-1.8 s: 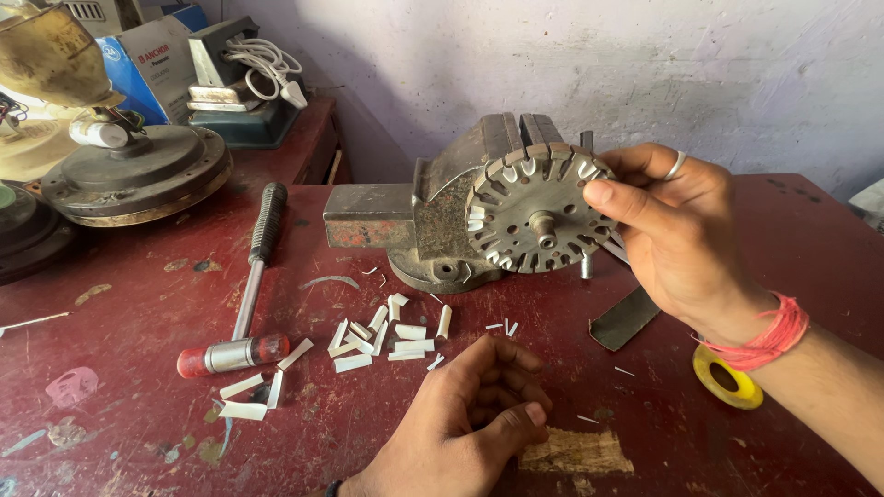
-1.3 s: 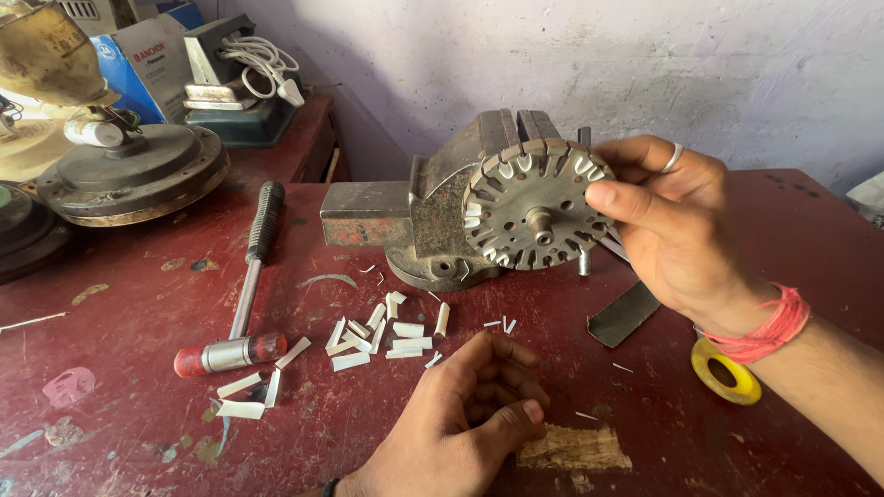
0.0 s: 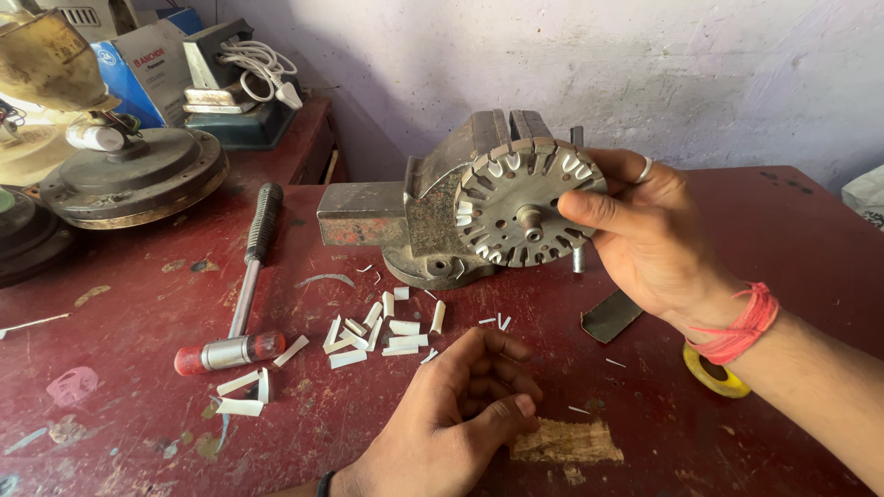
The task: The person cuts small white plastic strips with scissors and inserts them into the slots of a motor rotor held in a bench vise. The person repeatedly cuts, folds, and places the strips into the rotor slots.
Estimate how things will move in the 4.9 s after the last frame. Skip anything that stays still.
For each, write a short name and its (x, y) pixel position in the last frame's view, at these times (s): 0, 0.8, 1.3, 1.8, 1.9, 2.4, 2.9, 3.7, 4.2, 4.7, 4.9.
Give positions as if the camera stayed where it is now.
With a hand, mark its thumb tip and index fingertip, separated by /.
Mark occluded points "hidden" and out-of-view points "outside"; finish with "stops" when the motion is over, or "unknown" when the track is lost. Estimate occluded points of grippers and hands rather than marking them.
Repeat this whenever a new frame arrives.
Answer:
slotted metal motor rotor with shaft: (529, 206) (431, 254) (489, 205) (497, 197) (499, 200) (496, 211) (476, 219) (460, 240) (409, 247) (340, 282) (340, 282)
small square white plastic piece: hidden hidden hidden hidden hidden hidden (504, 408) (339, 421) stops
left hand: (528, 404)/(531, 361) (145, 324)/(150, 297) (257, 300)/(292, 274) (331, 354)/(316, 311) (352, 355)/(331, 324) (371, 369)/(391, 328) outside/(520, 480) (349, 190)/(369, 241) (228, 196)/(288, 239) (195, 217)/(238, 186) (202, 206)/(259, 191)
right hand: (578, 197)/(569, 163) (381, 360)/(381, 344) (540, 311)/(518, 281) (537, 307)/(525, 285) (544, 310)/(529, 294) (541, 316)/(533, 295) (511, 332)/(502, 325) (468, 317)/(464, 306) (361, 316)/(366, 303) (369, 291)/(374, 260) (411, 195)/(426, 180)

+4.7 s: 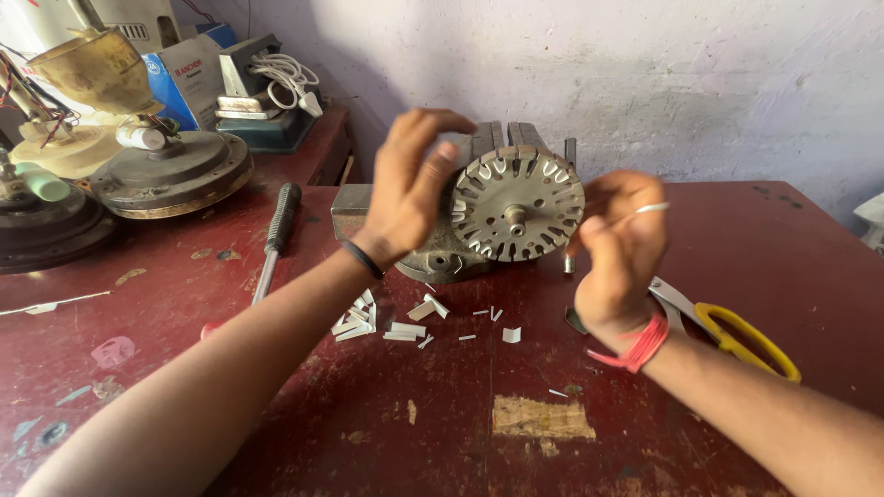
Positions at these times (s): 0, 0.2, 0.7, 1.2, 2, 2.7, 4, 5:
slotted metal motor rotor with shaft: (517, 206) (517, 206) (517, 206) (517, 206) (517, 206) (436, 271) (377, 321) (377, 321)
steel vise handle bar: (570, 206) (570, 206) (553, 224) (532, 183) (501, 185) (494, 198) stops
left hand: (455, 144)/(468, 126) (440, 141)/(469, 136) (436, 183)/(451, 151) (426, 204)/(436, 164) (396, 232)/(404, 166) (428, 283)/(431, 256) (369, 275)/(397, 200) (387, 258)/(368, 201)
right hand: (591, 219)/(594, 193) (608, 145)/(620, 133) (531, 144)/(526, 158) (508, 110)/(513, 126) (459, 164)/(466, 177) (452, 178)/(468, 200) (480, 170)/(482, 183) (475, 194)/(486, 195)

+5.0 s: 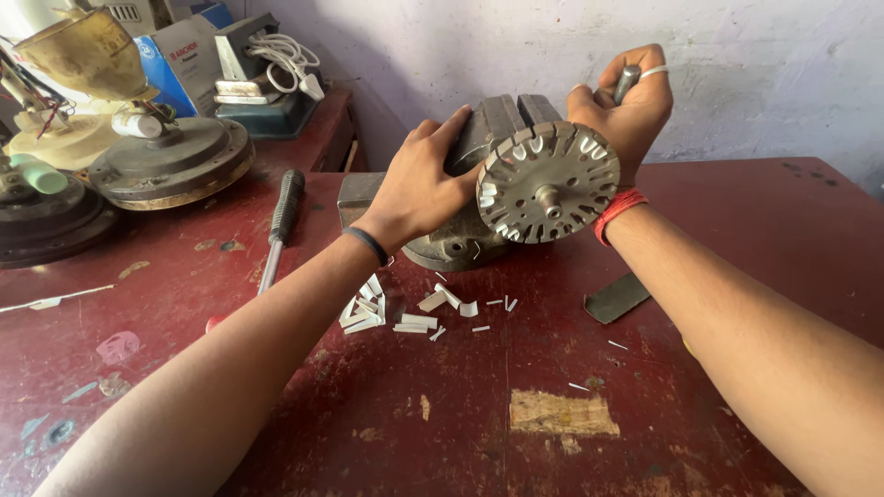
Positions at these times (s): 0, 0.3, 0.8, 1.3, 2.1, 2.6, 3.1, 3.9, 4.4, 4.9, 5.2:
slotted metal motor rotor with shaft: (547, 186) (547, 186) (547, 186) (547, 186) (467, 343) (465, 332) (470, 270) (443, 293) (397, 293) (387, 295) (390, 305)
steel vise handle bar: (619, 97) (619, 95) (600, 170) (580, 216) (571, 232) (570, 233) (545, 241) (504, 253) stops
left hand: (489, 165)/(458, 105) (505, 167)/(457, 107) (494, 177)/(457, 113) (479, 187)/(448, 126) (490, 302)/(482, 248) (500, 271)/(493, 271) (445, 159)/(448, 182) (413, 249)/(420, 262) (395, 236)/(394, 250) (388, 236)/(387, 251) (386, 247)/(393, 253)
right hand: (586, 92)/(609, 86) (591, 73)/(610, 114) (597, 126)/(612, 176) (580, 179)/(591, 223) (566, 269)/(568, 268) (577, 261)/(582, 263) (515, 289)/(499, 248) (505, 276)/(489, 265) (427, 324)/(419, 290) (436, 315)/(412, 293) (448, 297)/(437, 299)

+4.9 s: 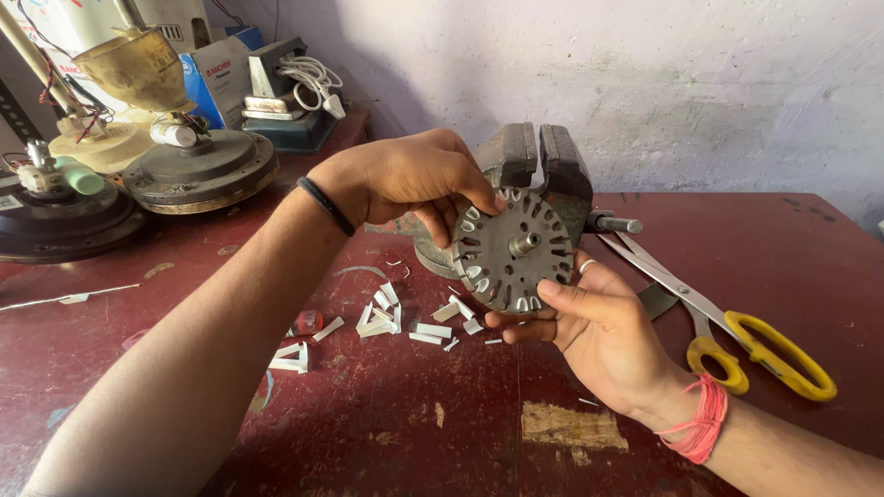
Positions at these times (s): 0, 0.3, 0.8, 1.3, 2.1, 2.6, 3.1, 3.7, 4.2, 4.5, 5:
slotted metal motor rotor with shaft: (514, 250) (511, 264) (503, 268) (498, 269) (494, 270) (492, 271) (490, 269) (503, 244) (499, 268) (497, 264) (502, 235)
left hand: (501, 200)/(490, 219) (499, 210)/(495, 222) (513, 224)/(502, 222) (495, 227)/(497, 213) (495, 231)/(492, 222) (483, 246)/(497, 218) (489, 234)/(500, 215) (484, 209)/(509, 178) (439, 245)/(474, 215) (457, 259)/(483, 230) (483, 225)/(494, 191)
right hand: (552, 277)/(517, 260) (553, 266)/(536, 270) (538, 272)/(525, 270) (535, 273)/(521, 271) (528, 273)/(515, 272) (523, 276)/(510, 273) (520, 273)/(508, 271) (525, 241)/(526, 233) (510, 262)/(524, 251) (511, 259)/(522, 247) (516, 227)/(513, 215)

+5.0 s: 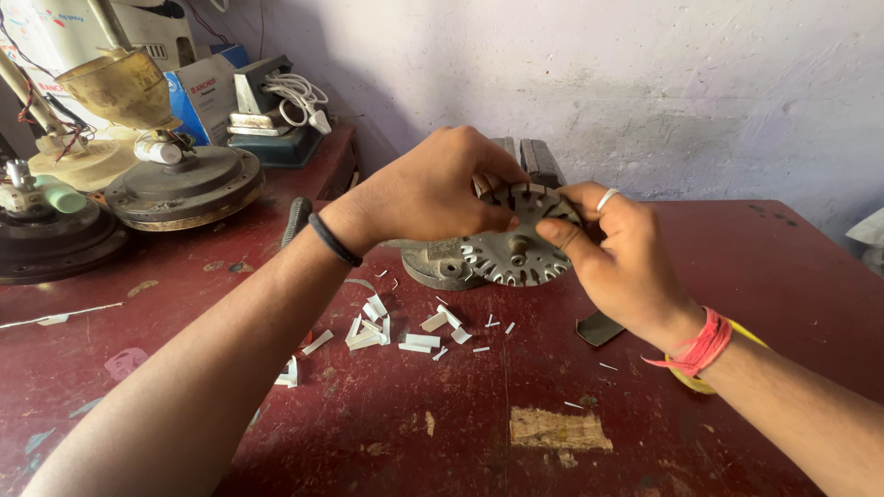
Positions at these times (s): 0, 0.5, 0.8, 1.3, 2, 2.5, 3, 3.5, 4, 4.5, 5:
slotted metal motor rotor with shaft: (521, 237) (526, 241) (514, 250) (504, 252) (497, 274) (494, 280) (483, 290) (488, 270) (496, 270) (485, 275) (473, 274)
steel vise handle bar: hidden hidden (583, 235) (581, 232) (565, 266) (565, 297) (556, 303) (561, 307) (572, 226) (557, 219) (545, 196)
left hand: (512, 224)/(521, 192) (521, 222)/(518, 205) (512, 231)/(506, 207) (499, 231)/(490, 211) (493, 265)/(490, 248) (491, 270)/(491, 253) (476, 283)/(480, 264) (476, 254)/(474, 231) (484, 254)/(481, 227) (473, 255)/(472, 227) (461, 262)/(460, 236)
right hand: (543, 227)/(540, 215) (587, 210)/(592, 199) (585, 247)/(586, 237) (588, 234)/(579, 219) (571, 289)/(575, 301) (561, 329)/(569, 336) (552, 339)/(559, 344) (562, 325)/(542, 318) (562, 238)/(556, 235) (544, 211)/(551, 223) (544, 169)/(526, 207)

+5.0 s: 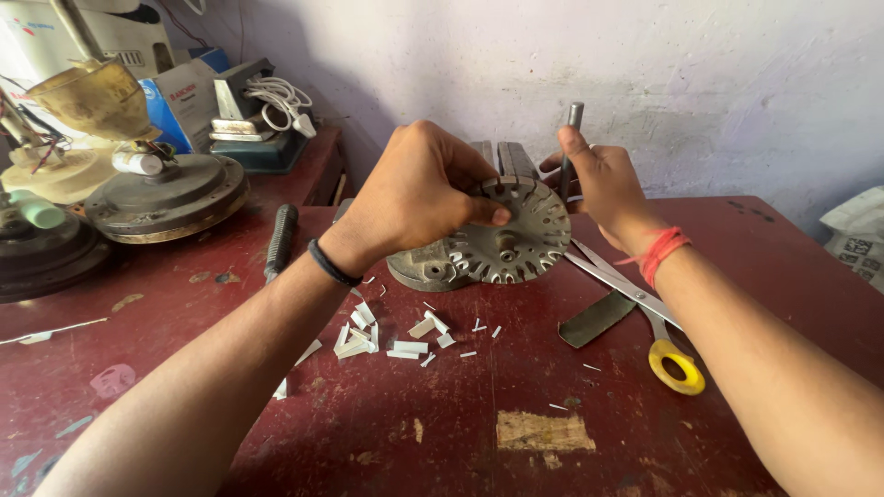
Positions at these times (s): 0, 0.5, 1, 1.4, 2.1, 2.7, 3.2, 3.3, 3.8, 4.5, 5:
steel vise handle bar: (569, 159) (560, 156) (559, 160) (558, 161) (562, 164) (566, 167) (557, 170) (556, 169) (552, 166) (556, 169) (549, 157)
left hand: (501, 216)/(498, 191) (500, 215)/(496, 189) (507, 221)/(500, 204) (447, 121)/(436, 127) (513, 142)/(496, 167) (515, 136)/(505, 164) (511, 140)/(501, 162) (511, 138)/(500, 163) (506, 133)/(495, 159) (506, 132)/(501, 151) (499, 129)/(489, 153)
right hand: (568, 132)/(548, 173) (569, 115)/(531, 163) (561, 117)/(535, 169) (559, 117)/(533, 167) (552, 129)/(528, 105) (505, 106)/(522, 87) (493, 103)/(506, 105) (495, 103)/(505, 107) (488, 102)/(508, 114) (541, 82)/(536, 108) (585, 138)/(594, 139)

